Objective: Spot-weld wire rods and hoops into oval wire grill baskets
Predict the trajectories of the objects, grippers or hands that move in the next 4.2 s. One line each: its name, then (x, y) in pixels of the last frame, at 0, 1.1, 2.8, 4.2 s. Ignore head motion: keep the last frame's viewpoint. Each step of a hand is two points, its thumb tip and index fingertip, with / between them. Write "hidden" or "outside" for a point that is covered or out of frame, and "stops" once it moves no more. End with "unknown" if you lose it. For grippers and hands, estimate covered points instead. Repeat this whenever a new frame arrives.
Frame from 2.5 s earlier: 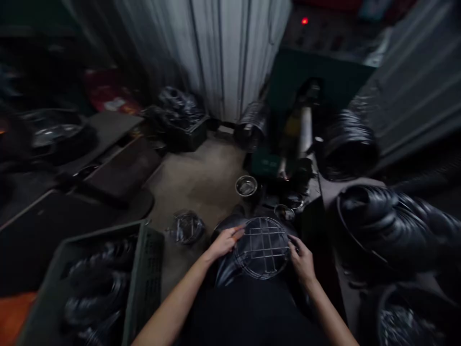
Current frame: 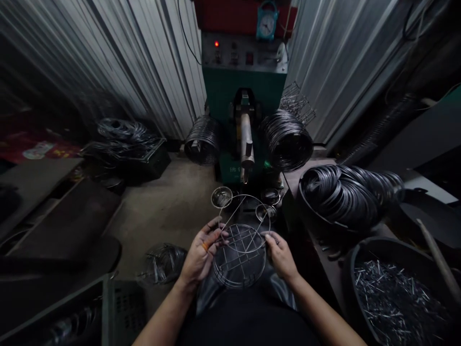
round wire grill basket: (240, 258) (239, 256) hidden (249, 210)
wire hoop with cross rods: (245, 224) (239, 251) hidden hidden
left hand: (221, 229)/(220, 218) (219, 259)/(217, 245) unknown
right hand: (265, 234)/(256, 234) (260, 237)/(253, 229) (280, 225)/(279, 224) (251, 214)/(244, 213)

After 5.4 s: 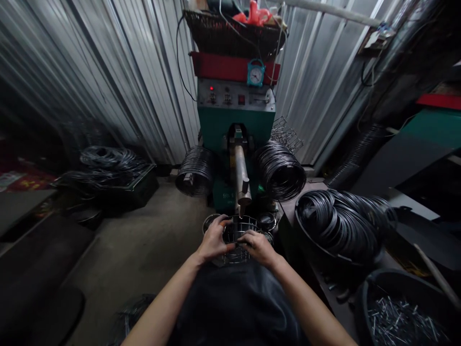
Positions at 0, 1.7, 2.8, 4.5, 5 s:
round wire grill basket: (238, 238) hidden (246, 251) (239, 230) (237, 223)
right hand: (240, 244)/(236, 242) (278, 263)/(278, 260) (257, 256)/(252, 251) (245, 232)/(245, 220) (267, 251)/(266, 248)

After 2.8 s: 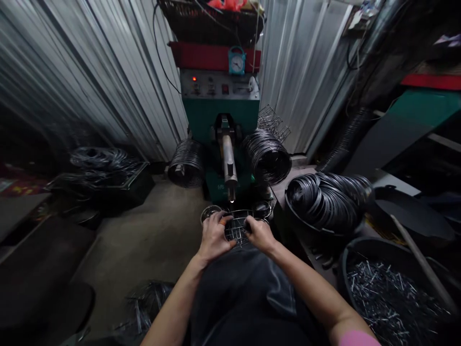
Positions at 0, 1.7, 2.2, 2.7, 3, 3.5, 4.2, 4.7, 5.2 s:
round wire grill basket: (237, 229) (231, 212) (229, 207) (225, 207) (227, 219) (232, 229) (232, 227) (230, 223) (230, 218)
left hand: (230, 239)/(232, 218) (227, 214)/(222, 199) (225, 205)/(220, 193) (223, 219)/(206, 203) (217, 232)/(209, 211) (221, 240)/(224, 218) (223, 234)/(224, 214) (223, 230)/(224, 210) unknown
right hand: (248, 233)/(243, 229) (236, 214)/(236, 203) (257, 228)/(256, 226) (265, 257)/(262, 257) (249, 244)/(242, 245) (235, 245)/(231, 244) (238, 234)/(230, 230) (236, 228)/(229, 227) (236, 219)/(230, 220)

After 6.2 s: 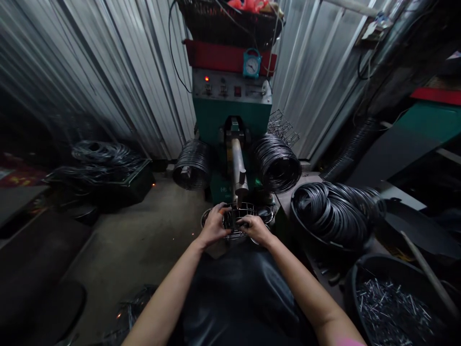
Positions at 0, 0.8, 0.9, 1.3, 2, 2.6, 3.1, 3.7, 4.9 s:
round wire grill basket: (237, 223) (237, 224) (237, 223) (236, 224) (236, 218) (235, 213) (232, 212) (239, 236) (240, 233)
left hand: (228, 227)/(231, 209) (230, 227)/(231, 209) (229, 227)/(231, 209) (229, 226)/(231, 207) (230, 220)/(230, 201) (231, 213)/(227, 197) (226, 222)/(212, 207) (234, 248)/(230, 225) (233, 241)/(232, 220)
right hand: (240, 227)/(234, 224) (242, 226)/(237, 225) (242, 225)/(237, 225) (242, 224)/(237, 224) (263, 250)/(262, 249) (267, 257)/(266, 254) (269, 257)/(269, 255) (249, 249)/(247, 243) (244, 243)/(237, 241)

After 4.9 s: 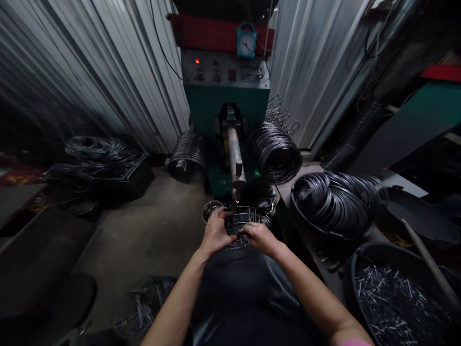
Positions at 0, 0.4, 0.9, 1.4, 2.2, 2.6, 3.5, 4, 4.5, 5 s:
round wire grill basket: (240, 227) (237, 220) (236, 214) (237, 210) (234, 204) (237, 227) (243, 236) (239, 229) (236, 218) (235, 218)
left hand: (233, 234)/(231, 214) (230, 224)/(229, 206) (234, 214)/(230, 199) (234, 209)/(230, 194) (229, 217)/(215, 195) (229, 235)/(218, 213) (236, 245)/(235, 224) (231, 236)/(232, 219) (231, 223)/(231, 206) (233, 219)/(232, 203)
right hand: (244, 236)/(237, 234) (242, 225)/(235, 223) (243, 214)/(236, 212) (261, 244)/(261, 243) (271, 267)/(268, 266) (260, 254)/(254, 248) (248, 246)/(240, 240) (244, 236)/(236, 233) (243, 222)/(235, 220) (241, 217)/(235, 215)

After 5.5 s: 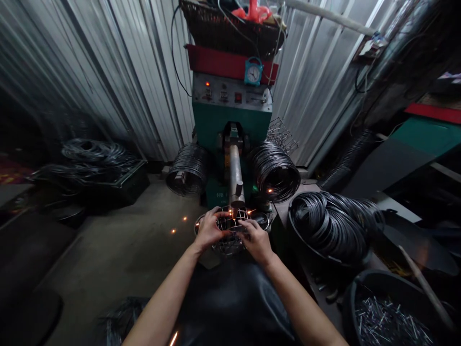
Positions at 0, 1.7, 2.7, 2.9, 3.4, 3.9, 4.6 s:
round wire grill basket: (230, 232) (226, 222) (233, 250) (238, 250) (236, 251) (233, 240) (232, 235)
left hand: (229, 230)/(228, 213) (223, 237)/(201, 216) (221, 262)/(229, 237) (224, 262)/(231, 237) (228, 259)/(230, 234) (226, 244)/(228, 222) (225, 239)/(228, 218)
right hand: (240, 233)/(237, 224) (263, 293)/(261, 291) (244, 255)/(241, 250) (245, 257)/(238, 255) (240, 260)/(233, 256) (237, 243)/(232, 241) (236, 236)/(232, 236)

